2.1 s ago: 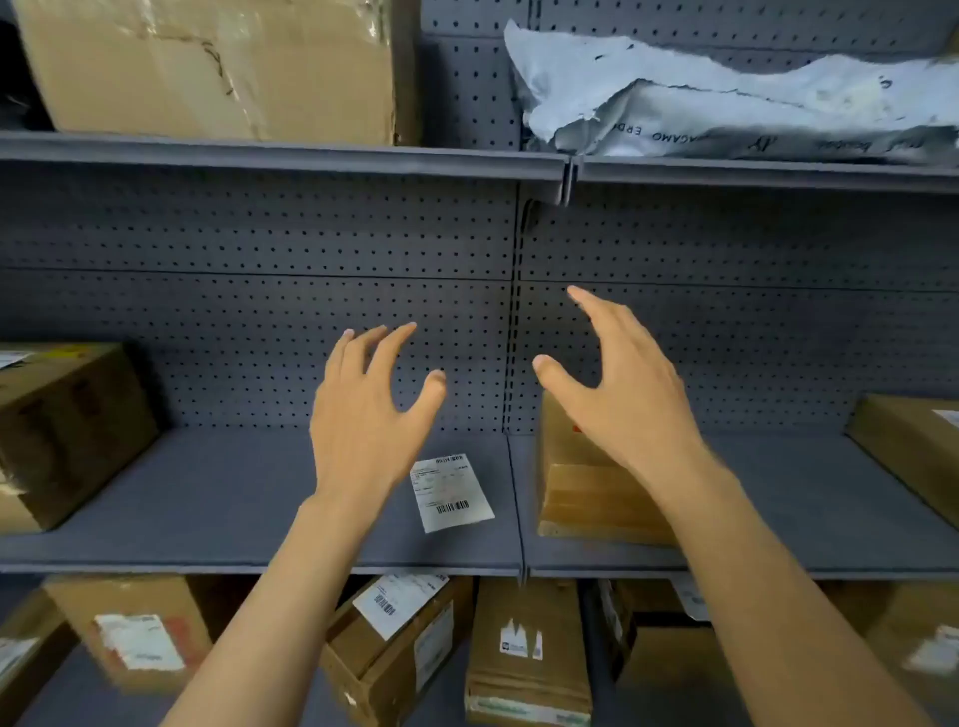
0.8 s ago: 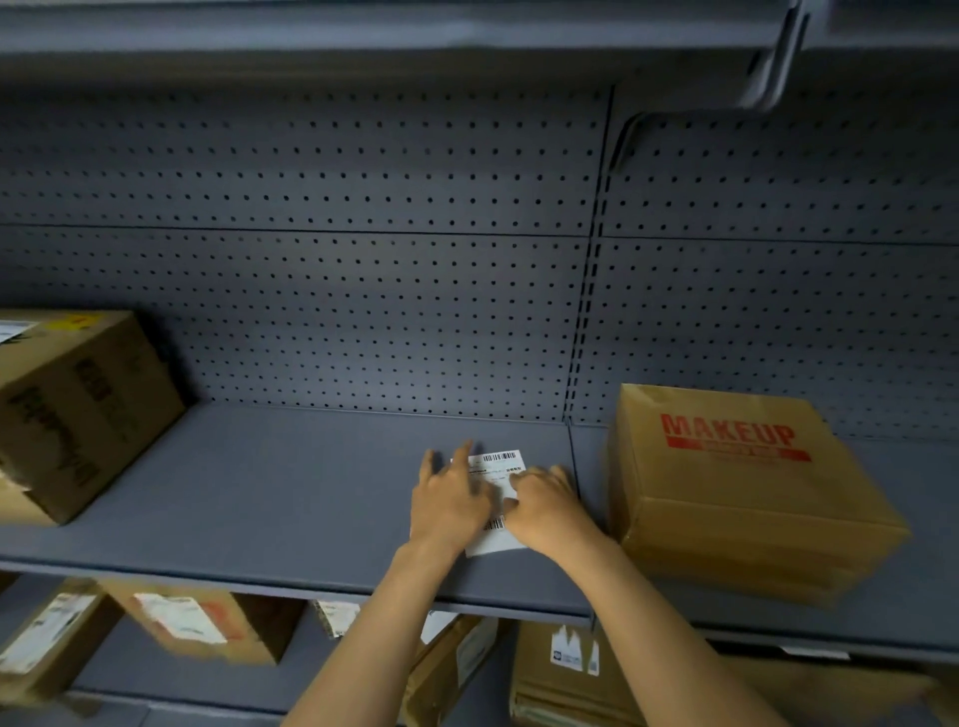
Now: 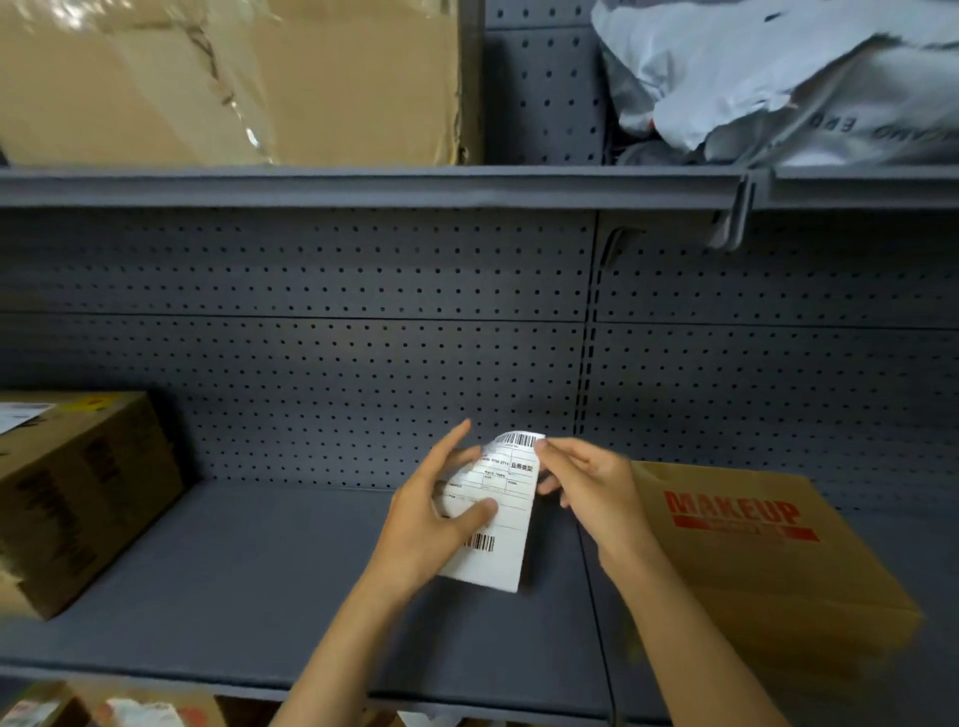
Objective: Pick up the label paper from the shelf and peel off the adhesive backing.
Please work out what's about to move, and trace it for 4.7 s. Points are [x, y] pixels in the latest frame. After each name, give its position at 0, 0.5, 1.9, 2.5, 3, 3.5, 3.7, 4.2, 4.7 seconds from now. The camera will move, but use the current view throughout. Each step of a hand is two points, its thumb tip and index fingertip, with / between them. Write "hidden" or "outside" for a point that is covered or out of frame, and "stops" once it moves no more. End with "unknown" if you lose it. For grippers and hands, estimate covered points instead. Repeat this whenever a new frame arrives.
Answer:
white printed shipping label: [493, 510] [490, 459] [506, 466] [502, 495] [499, 519] [496, 437] [487, 429] [458, 408] [405, 400]
white label backing paper: hidden hidden hidden hidden hidden [531, 468] [532, 453] [539, 413] [543, 421]
left hand: [490, 504]/[467, 424] [520, 442]/[518, 415] [525, 430]/[536, 427] [519, 443]/[530, 437] [509, 442]/[526, 450] [457, 420]/[474, 424] [441, 412]/[458, 418] [391, 403]/[413, 406] [319, 404]/[337, 402]
right hand: [540, 443]/[531, 449] [532, 436]/[525, 432] [534, 434]/[511, 434] [527, 442]/[510, 448] [525, 453]/[517, 458] [550, 446]/[542, 452] [566, 439]/[554, 444] [598, 429]/[579, 431] [640, 423]/[626, 419]

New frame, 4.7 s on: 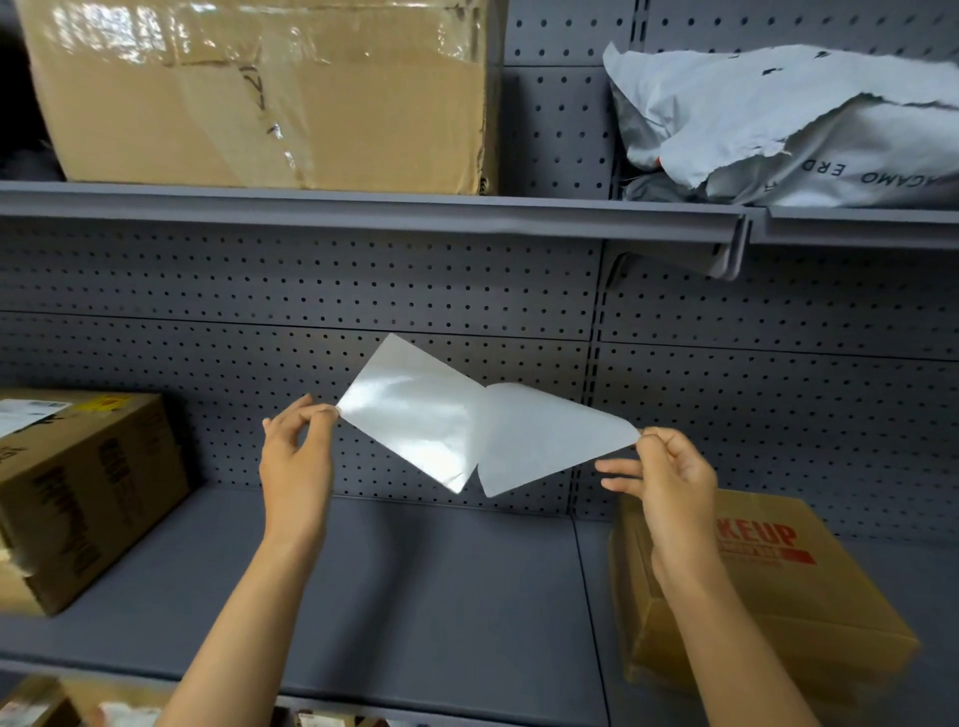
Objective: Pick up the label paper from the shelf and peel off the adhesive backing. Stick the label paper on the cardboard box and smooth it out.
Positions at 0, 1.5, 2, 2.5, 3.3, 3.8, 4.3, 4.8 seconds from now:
white printed shipping label: [414, 411] [428, 477] [460, 436] [654, 442] [750, 523] [750, 538] stops
white label backing paper: [547, 436] [479, 617] stops
left hand: [331, 412]/[349, 410] [401, 418]/[420, 418] [415, 408]/[420, 403] [590, 413]/[595, 429] [690, 491]/[685, 508] [690, 512]/[681, 521] [693, 519]/[680, 528] [703, 519]/[678, 509]
right hand: [642, 441]/[628, 436] [422, 468]/[443, 463] [503, 427]/[506, 436] [710, 415]/[706, 428] [792, 496]/[789, 509] [788, 516]/[785, 525] [784, 521]/[779, 531] [782, 526]/[777, 539]

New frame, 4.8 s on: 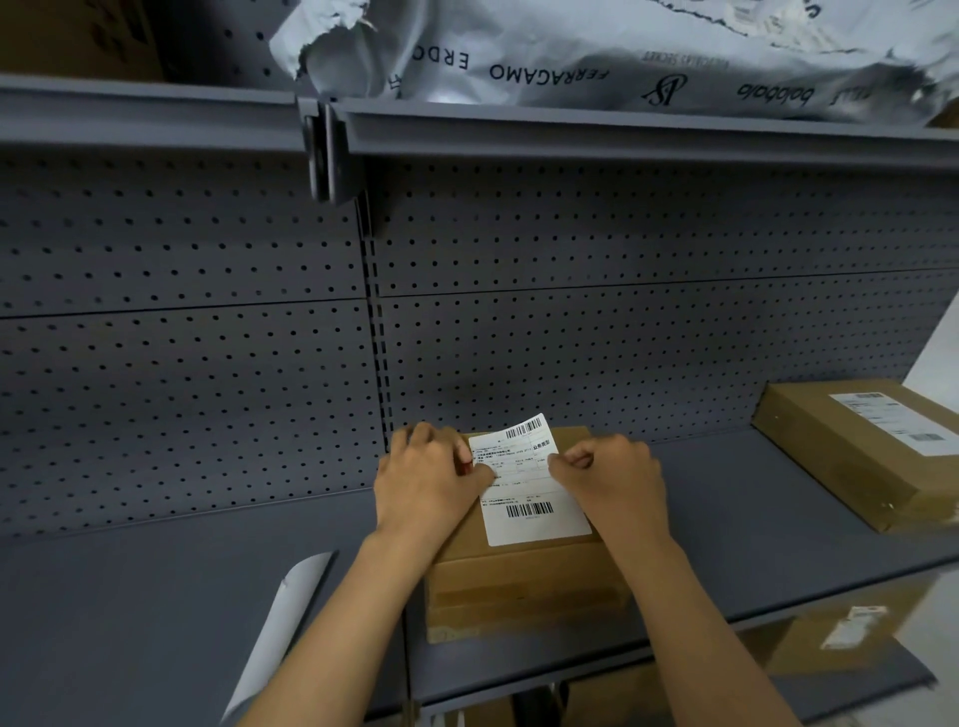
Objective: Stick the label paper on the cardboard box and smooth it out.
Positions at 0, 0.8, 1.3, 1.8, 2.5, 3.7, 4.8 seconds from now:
left hand: [490, 466]/[469, 461] [495, 467]/[500, 442] [492, 466]/[483, 436] [487, 477]/[482, 446] [487, 491]/[481, 467] [494, 518]/[502, 504] [483, 514]/[428, 450]
right hand: [556, 457]/[554, 470] [506, 465]/[494, 433] [538, 458]/[535, 438] [542, 466]/[532, 446] [559, 477]/[546, 457] [576, 509]/[560, 497] [572, 503]/[602, 457]

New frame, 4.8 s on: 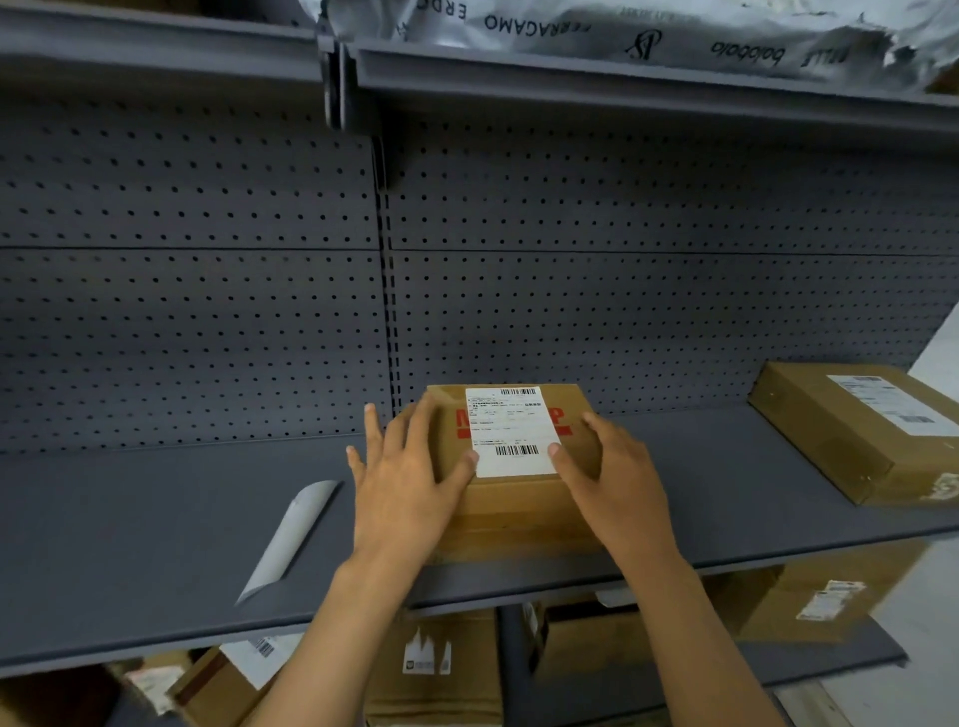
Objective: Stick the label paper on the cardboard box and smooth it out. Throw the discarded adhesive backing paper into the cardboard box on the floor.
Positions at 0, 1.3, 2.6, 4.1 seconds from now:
white label backing paper: [289, 538] [289, 538] [217, 556] hidden
left hand: [473, 446]/[427, 388] [214, 555]/[211, 498] [158, 616]/[162, 610] unknown
right hand: [555, 443]/[589, 407] [466, 511]/[462, 453] [209, 598]/[217, 562] unknown

